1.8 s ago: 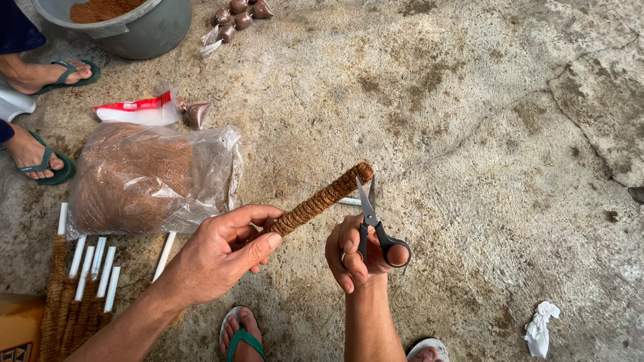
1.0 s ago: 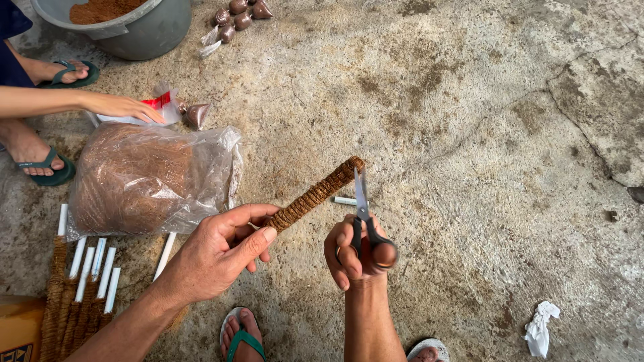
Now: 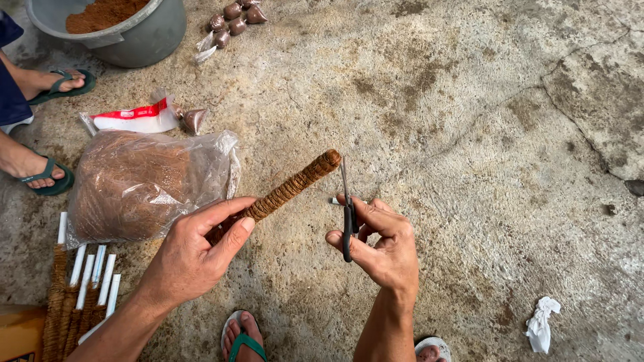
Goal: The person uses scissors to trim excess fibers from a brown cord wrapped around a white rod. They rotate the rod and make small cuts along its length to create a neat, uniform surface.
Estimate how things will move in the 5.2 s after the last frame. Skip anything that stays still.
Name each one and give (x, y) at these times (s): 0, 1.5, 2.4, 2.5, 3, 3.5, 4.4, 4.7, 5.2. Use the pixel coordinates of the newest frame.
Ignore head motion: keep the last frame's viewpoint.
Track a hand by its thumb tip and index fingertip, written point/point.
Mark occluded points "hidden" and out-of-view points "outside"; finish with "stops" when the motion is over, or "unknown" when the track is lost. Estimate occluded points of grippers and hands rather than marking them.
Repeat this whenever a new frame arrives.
white rod wrapped in brown fiber cord: (258, 210) (247, 212) (246, 211) (247, 210) (245, 210) (247, 211) (244, 212) stops
black-handled scissors: (348, 206) (351, 209) (345, 198) (342, 195) (340, 191) (340, 192) (343, 209) (343, 210) (345, 215)
left hand: (248, 226)/(253, 207) (240, 227)/(246, 203) (242, 223)/(244, 203) (243, 223)/(245, 202) (239, 224)/(243, 203) (242, 224)/(243, 203) (237, 225)/(242, 204) (237, 229)/(241, 207) (232, 232)/(240, 209)
right hand: (332, 236)/(342, 199) (334, 237)/(341, 204) (327, 228)/(349, 190) (325, 222)/(349, 182) (320, 218)/(346, 180) (323, 220)/(342, 184) (331, 244)/(338, 203) (333, 244)/(337, 205) (337, 249)/(341, 210)

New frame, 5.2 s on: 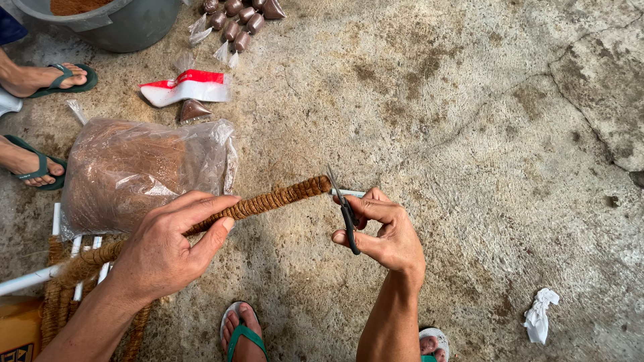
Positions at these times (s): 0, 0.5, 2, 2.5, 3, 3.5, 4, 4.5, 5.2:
black-handled scissors: (344, 206) (342, 213) (334, 230) (339, 224) (336, 222) (339, 222) (340, 219) (339, 216) (334, 214)
right hand: (336, 242)/(340, 201) (341, 248)/(338, 216) (376, 259)/(322, 250) (379, 250)/(330, 243) (366, 251)/(326, 244) (381, 248)/(326, 244) (369, 251)/(325, 240) (370, 247)/(327, 239) (371, 243)/(320, 236)

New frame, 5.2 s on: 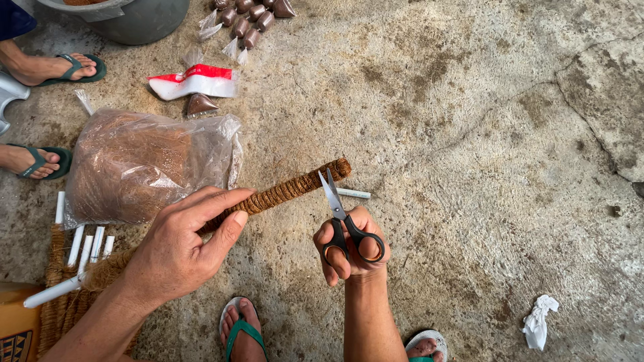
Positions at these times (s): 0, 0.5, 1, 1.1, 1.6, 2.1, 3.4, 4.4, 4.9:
white rod wrapped in brown fiber cord: (252, 204) (250, 202) (254, 202) (254, 201) (255, 201) (257, 200) (262, 199) stops
black-handled scissors: (340, 214) (345, 219) (339, 211) (340, 212) (350, 210) (346, 205) (322, 205) (335, 214) (331, 207)
left hand: (241, 220)/(248, 199) (241, 216)/(246, 194) (245, 219)/(251, 194) (243, 219)/(249, 196) (246, 218)/(251, 194) (248, 216)/(253, 192) (262, 217)/(261, 187) stops
right hand: (376, 244)/(326, 236) (384, 249)/(332, 240) (368, 243)/(327, 233) (375, 246)/(329, 235) (388, 242)/(357, 223) (369, 236)/(330, 222) (348, 237)/(305, 224) (372, 244)/(330, 227) (362, 238)/(316, 229)

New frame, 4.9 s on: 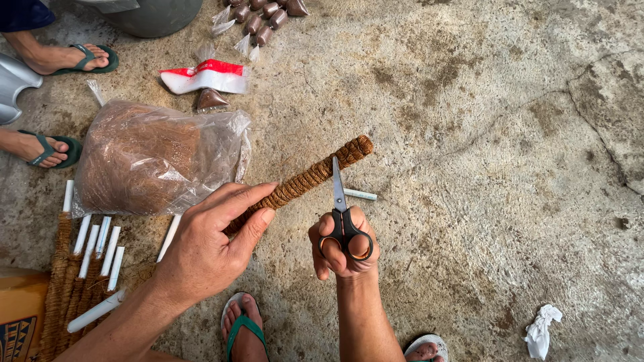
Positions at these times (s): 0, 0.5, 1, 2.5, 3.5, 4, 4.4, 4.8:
right hand: (371, 240)/(324, 230) (369, 241)/(325, 235) (379, 243)/(343, 222) (373, 244)/(327, 239) (373, 240)/(341, 227) (364, 242)/(323, 232) (375, 243)/(346, 230) (373, 234)/(327, 230)

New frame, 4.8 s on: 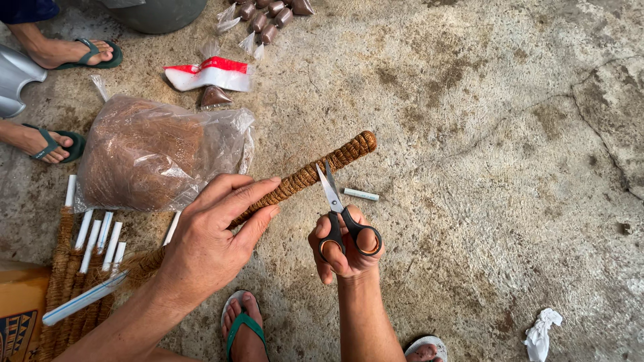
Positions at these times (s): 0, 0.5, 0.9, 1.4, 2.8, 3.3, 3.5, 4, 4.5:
right hand: (376, 234)/(329, 230) (380, 238)/(344, 224) (369, 235)/(327, 236) (365, 241)/(324, 235) (389, 243)/(351, 224) (375, 246)/(332, 242) (385, 245)/(349, 228) (379, 244)/(350, 232) (369, 243)/(326, 234)

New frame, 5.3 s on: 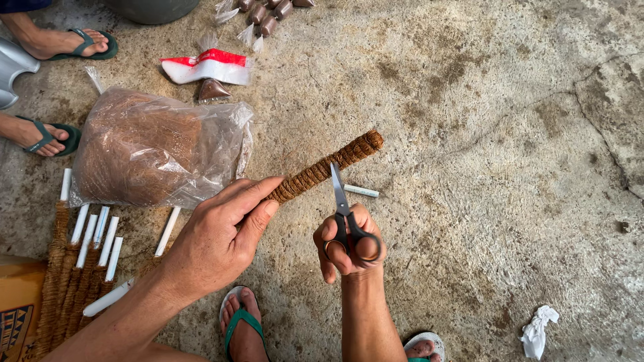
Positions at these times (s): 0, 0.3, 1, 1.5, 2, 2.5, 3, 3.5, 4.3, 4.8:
white rod wrapped in brown fiber cord: (282, 192) (283, 193) (284, 199) (283, 197) (278, 204) (270, 204) (270, 203) (270, 208) (263, 151) (304, 159)
black-handled scissors: (343, 210) (342, 207) (365, 205) (364, 207) (377, 211) (373, 211) (374, 212) (370, 212) (337, 196) (365, 159)
left hand: (274, 207)/(280, 181) (274, 210)/(280, 184) (272, 211)/(279, 190) (272, 208)/(277, 184) (268, 210)/(276, 192) (256, 207)/(267, 191) (251, 208)/(266, 192) (254, 210)/(270, 200) (264, 170)/(272, 158) (313, 170)/(317, 149)
right hand: (375, 242)/(330, 234) (370, 239)/(328, 227) (403, 240)/(358, 221) (399, 243)/(362, 223) (417, 247)/(359, 234) (414, 242)/(374, 230) (413, 245)/(376, 225) (410, 244)/(374, 228) (318, 217)/(323, 184) (352, 160)/(347, 157)

